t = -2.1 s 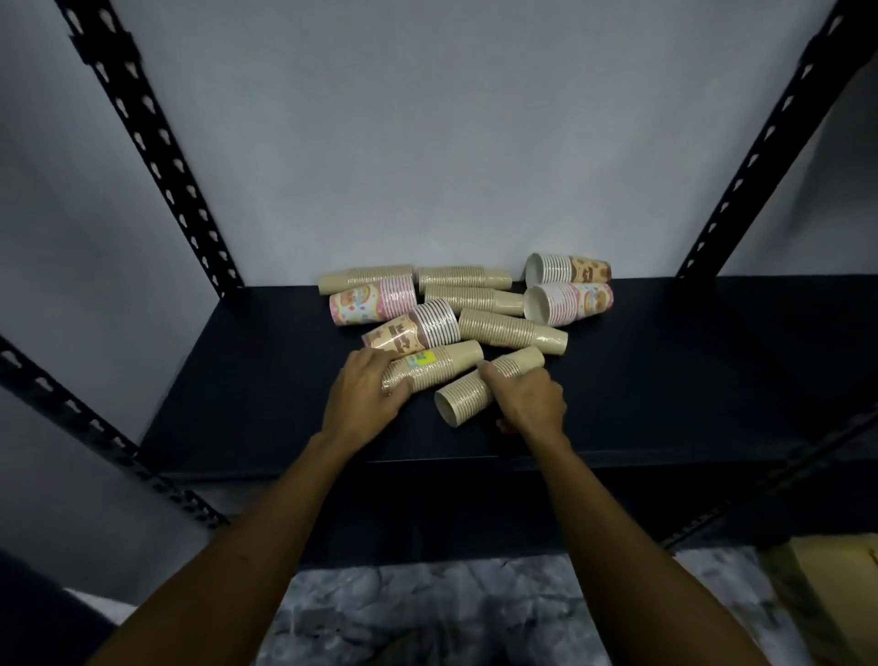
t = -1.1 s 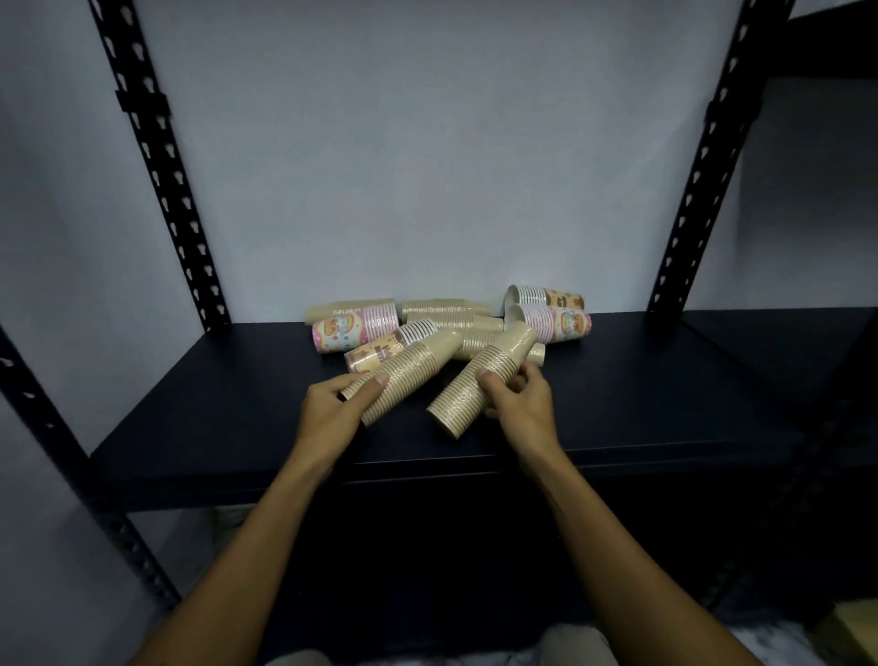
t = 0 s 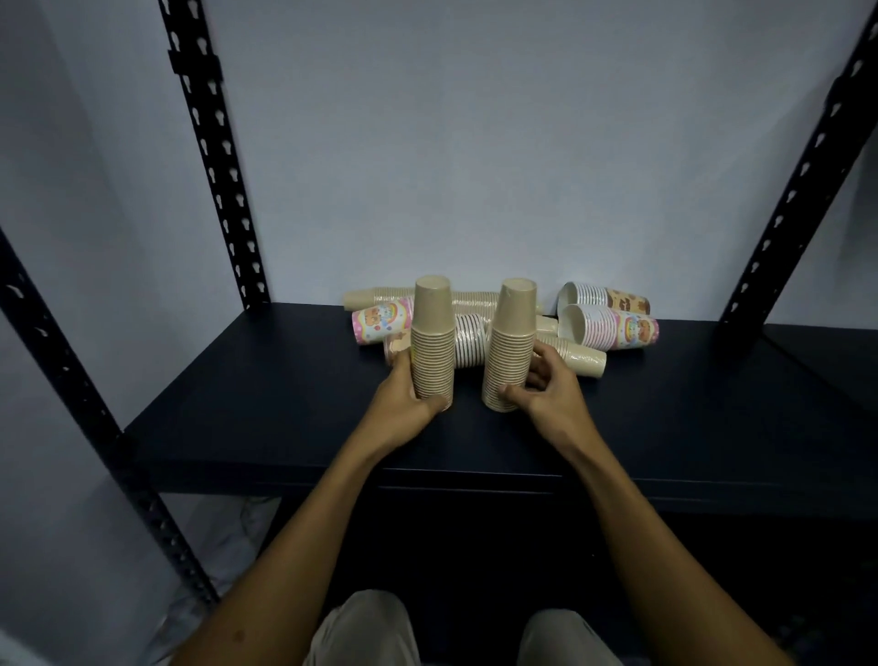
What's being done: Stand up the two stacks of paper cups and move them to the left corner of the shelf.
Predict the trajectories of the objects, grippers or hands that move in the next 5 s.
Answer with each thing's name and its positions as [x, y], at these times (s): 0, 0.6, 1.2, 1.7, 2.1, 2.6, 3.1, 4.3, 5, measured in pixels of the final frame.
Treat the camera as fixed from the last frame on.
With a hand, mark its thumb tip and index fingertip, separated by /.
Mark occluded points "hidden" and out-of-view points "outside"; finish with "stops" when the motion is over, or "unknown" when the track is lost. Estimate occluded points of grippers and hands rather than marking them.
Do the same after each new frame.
stack of tan paper cups: [432, 343] [442, 341] [448, 340] [450, 339] [452, 338] [450, 340] [441, 345] [239, 300] [235, 283]
stack of tan paper cups: [510, 343] [505, 341] [508, 342] [501, 339] [500, 341] [498, 340] [485, 344] [283, 296] [276, 280]
left hand: [447, 398]/[431, 350] [436, 397]/[432, 349] [448, 390]/[434, 355] [453, 388]/[437, 359] [453, 391]/[440, 353] [451, 393]/[437, 358] [450, 401]/[432, 361] [263, 346]/[241, 324] [247, 327]/[232, 312]
right hand: [501, 393]/[514, 342] [501, 380]/[509, 346] [513, 380]/[522, 332] [499, 376]/[508, 339] [497, 379]/[508, 342] [494, 385]/[504, 347] [482, 388]/[492, 353] [289, 333]/[297, 305] [284, 318]/[292, 300]

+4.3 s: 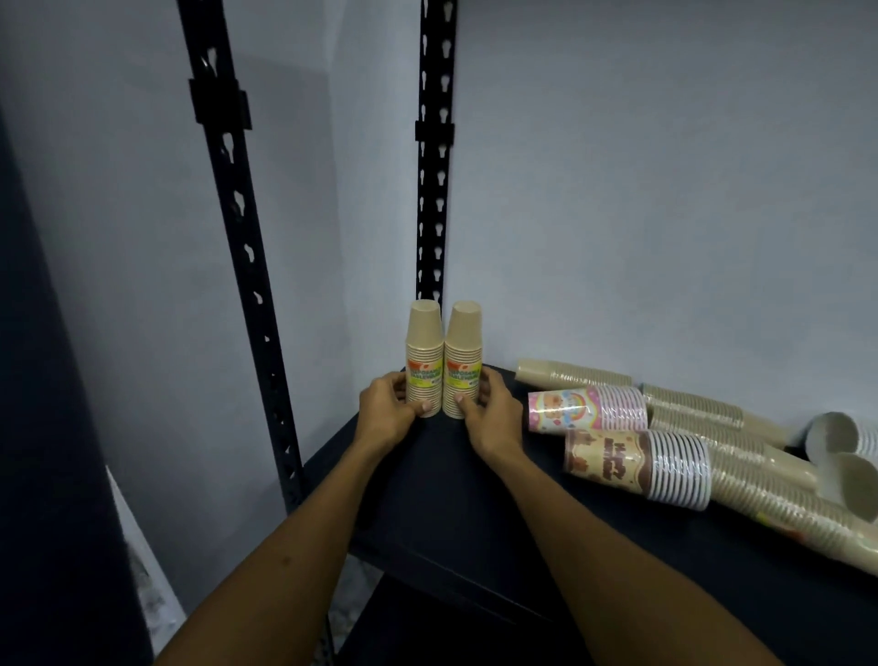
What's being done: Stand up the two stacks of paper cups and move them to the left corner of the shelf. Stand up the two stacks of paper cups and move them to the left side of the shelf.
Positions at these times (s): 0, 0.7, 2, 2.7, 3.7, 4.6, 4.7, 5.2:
stack of tan paper cups: [424, 358] [420, 336] [406, 345] [417, 365] stops
stack of tan paper cups: [462, 358] [455, 337] [441, 343] stops
stack of tan paper cups: [793, 511] [793, 511] [793, 511] [793, 511] [793, 511] outside outside outside
stack of tan paper cups: [734, 442] [734, 442] [734, 442] [734, 442] [734, 442] [726, 448] [731, 448] [782, 402]
stack of brown patterned paper cups: [638, 464] [638, 464] [638, 464] [638, 464] [694, 472] [686, 500] stops
left hand: [434, 407]/[416, 377] [419, 379]/[409, 360] [405, 408]/[370, 364] [458, 452]/[460, 439] [709, 499]/[692, 435] [731, 456]/[729, 435] [741, 458]/[735, 438] [805, 434]/[809, 403]
right hand: [460, 398]/[473, 369] [455, 376]/[465, 358] [434, 391]/[457, 360] [481, 481]/[472, 453] [871, 587]/outside outside outside outside

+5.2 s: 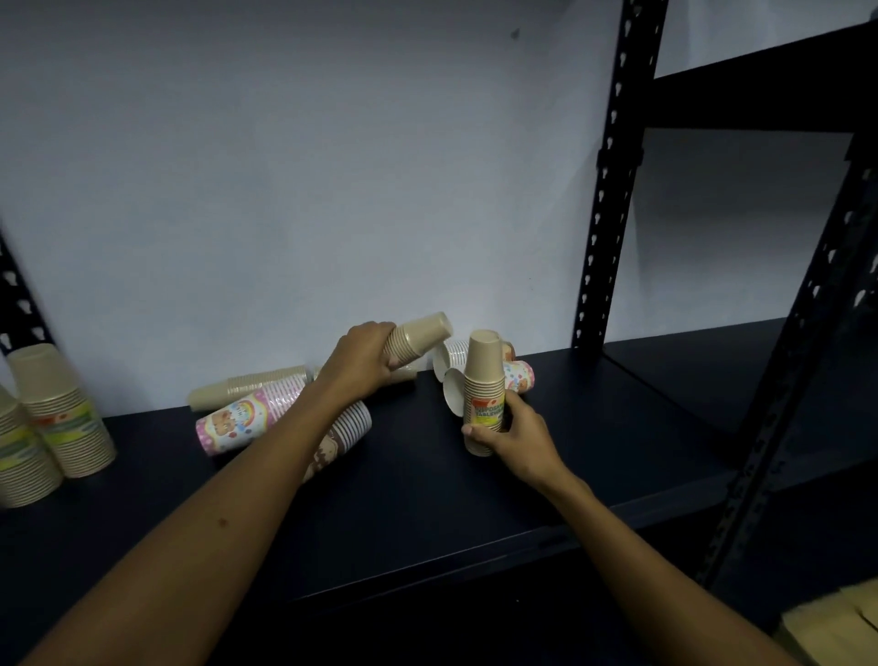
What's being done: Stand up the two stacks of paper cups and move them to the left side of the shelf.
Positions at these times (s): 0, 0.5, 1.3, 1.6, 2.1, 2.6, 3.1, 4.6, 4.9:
stack of tan paper cups: [483, 391] [433, 401] [405, 431] [406, 433] [406, 412] [397, 388] [397, 391] [393, 393] [375, 402]
stack of tan paper cups: [403, 343] [318, 364] [318, 457] [318, 445] [352, 420] [347, 401] [347, 401] [344, 404] [325, 415]
left hand: [396, 361]/[395, 339] [306, 391]/[306, 359] [330, 519]/[289, 475] [315, 507]/[298, 461] [352, 477]/[339, 447] [331, 451]/[332, 421] [336, 451]/[335, 424] [344, 463]/[330, 433] [325, 479]/[306, 447]
right hand: [464, 427]/[478, 398] [411, 446]/[427, 415] [388, 534]/[414, 481] [385, 534]/[414, 485] [382, 497]/[408, 451] [375, 455]/[397, 413] [384, 456]/[395, 414] [380, 459]/[390, 415] [362, 472]/[367, 429]

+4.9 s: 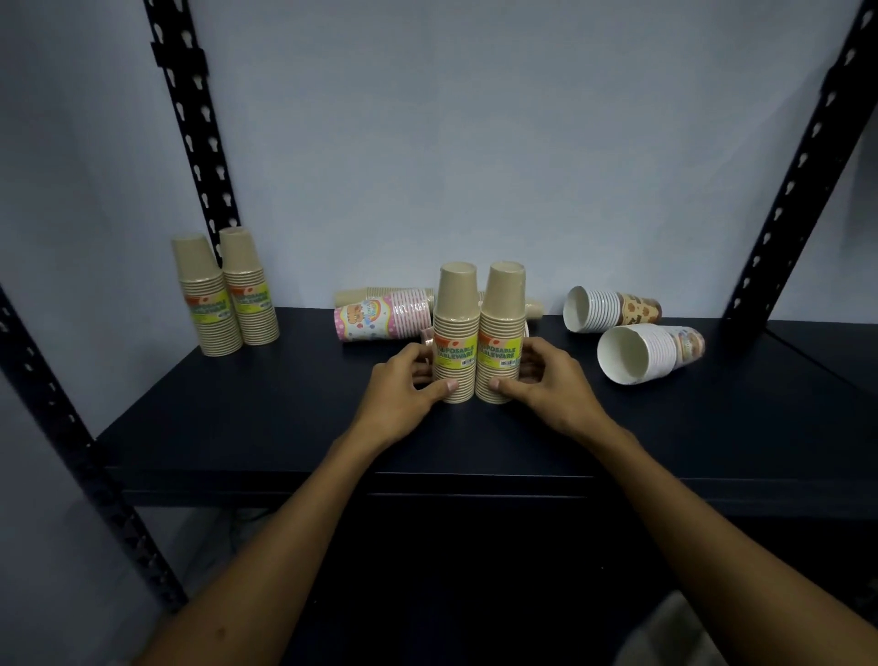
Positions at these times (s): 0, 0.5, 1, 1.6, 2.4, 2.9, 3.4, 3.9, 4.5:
stack of tan paper cups: [501, 331] [360, 337] [272, 315] [263, 303] [262, 302] [262, 302] [262, 301] [262, 301] [263, 292]
stack of tan paper cups: [456, 331] [312, 344] [224, 324] [219, 314] [219, 312] [218, 313] [217, 310] [217, 310] [216, 302]
left hand: [456, 382]/[441, 352] [323, 397]/[307, 368] [244, 370]/[223, 350] [239, 355]/[213, 339] [235, 361]/[211, 341] [233, 362]/[222, 363] [230, 363]/[215, 371] [232, 361]/[218, 373] [258, 372]/[245, 385]
right hand: [491, 384]/[500, 346] [362, 392]/[368, 348] [279, 368]/[290, 329] [267, 355]/[279, 318] [271, 350]/[281, 318] [276, 348]/[285, 320] [279, 347]/[285, 323] [278, 347]/[286, 323] [325, 376]/[329, 342]

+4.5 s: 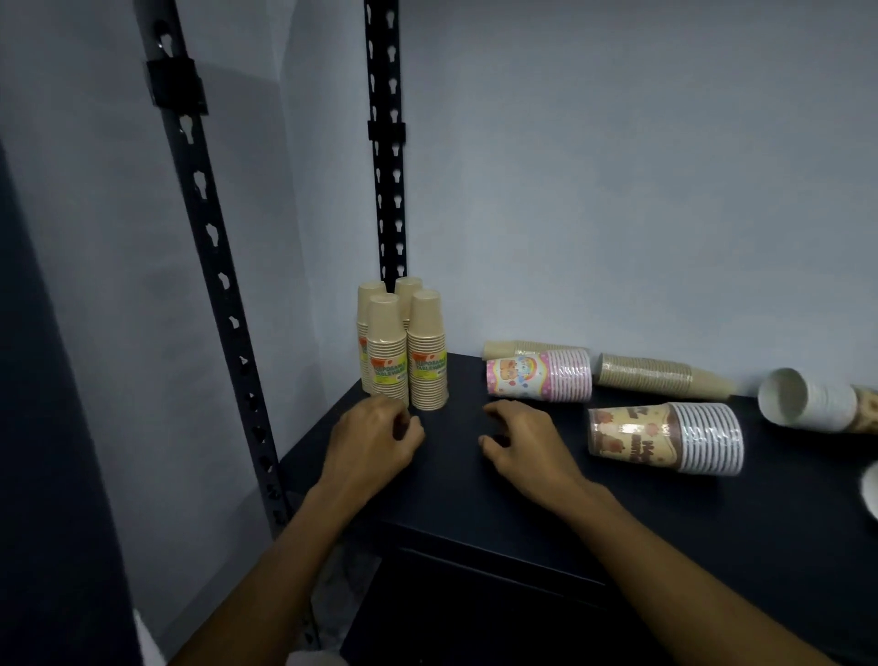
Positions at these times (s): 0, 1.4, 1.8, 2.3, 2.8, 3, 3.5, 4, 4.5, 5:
stack of tan paper cups: [532, 347] [531, 351] [541, 334] [581, 321] [552, 417] [548, 419] [533, 415] [508, 388] [470, 377] [405, 378]
stack of tan paper cups: [663, 376] [656, 376] [670, 359] [729, 323] [672, 425] [658, 438] [638, 429] [589, 393] [531, 372] [445, 368]
left hand: [416, 420]/[403, 430] [506, 351]/[510, 344] [524, 338]/[519, 320] [591, 293]/[560, 243] [597, 377]/[561, 338] [593, 377]/[550, 339] [545, 480]/[544, 412] [536, 446]/[509, 396] [498, 431]/[470, 382] [435, 430]/[405, 380]
right hand: [478, 434]/[483, 397] [690, 391]/[682, 360] [702, 372]/[704, 336] [759, 293]/[805, 257] [677, 380]/[705, 334] [651, 400]/[681, 359] [616, 508]/[634, 427] [554, 456]/[588, 403] [500, 428]/[522, 383] [433, 413]/[451, 373]

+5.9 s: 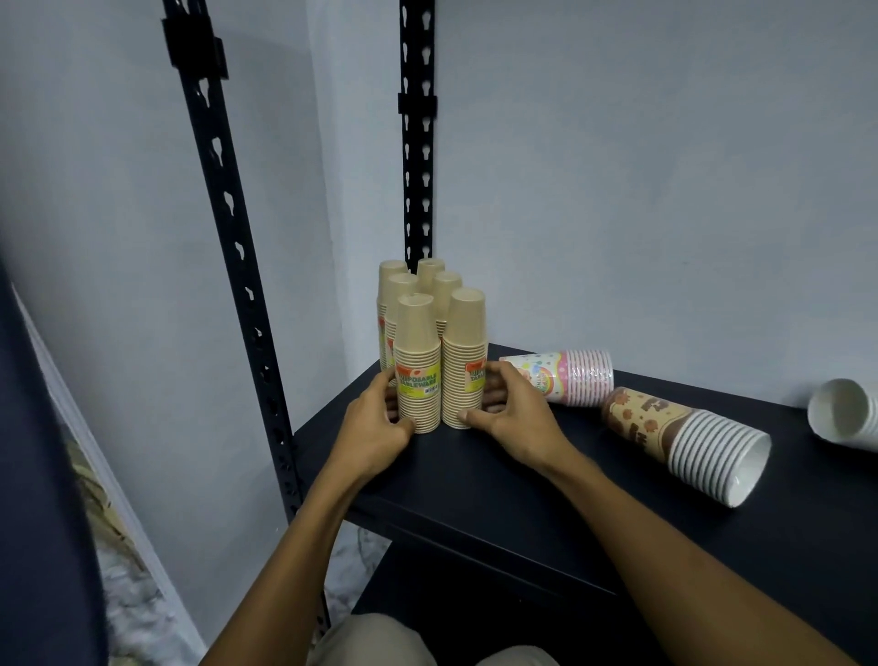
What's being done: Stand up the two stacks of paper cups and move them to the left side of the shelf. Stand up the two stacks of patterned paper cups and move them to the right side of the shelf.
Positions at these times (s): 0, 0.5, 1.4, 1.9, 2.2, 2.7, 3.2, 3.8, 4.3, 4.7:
stack of brown patterned paper cups: [686, 441] [686, 441] [686, 441] [686, 441] [686, 441] [686, 441] [686, 441] [686, 441] [729, 452] [844, 442]
left hand: [422, 417]/[407, 363] [422, 417]/[403, 375] [418, 411]/[403, 376] [418, 411]/[403, 381] [418, 412]/[403, 380] [422, 417]/[390, 376] [434, 461]/[424, 462] [623, 445]/[597, 443] [758, 409]/[662, 409] outside/[806, 388]
right hand: [456, 413]/[471, 369] [464, 406]/[473, 369] [469, 403]/[473, 375] [468, 404]/[474, 376] [465, 407]/[470, 374] [469, 406]/[478, 383] [516, 446]/[512, 445] [801, 564]/[789, 564] outside outside

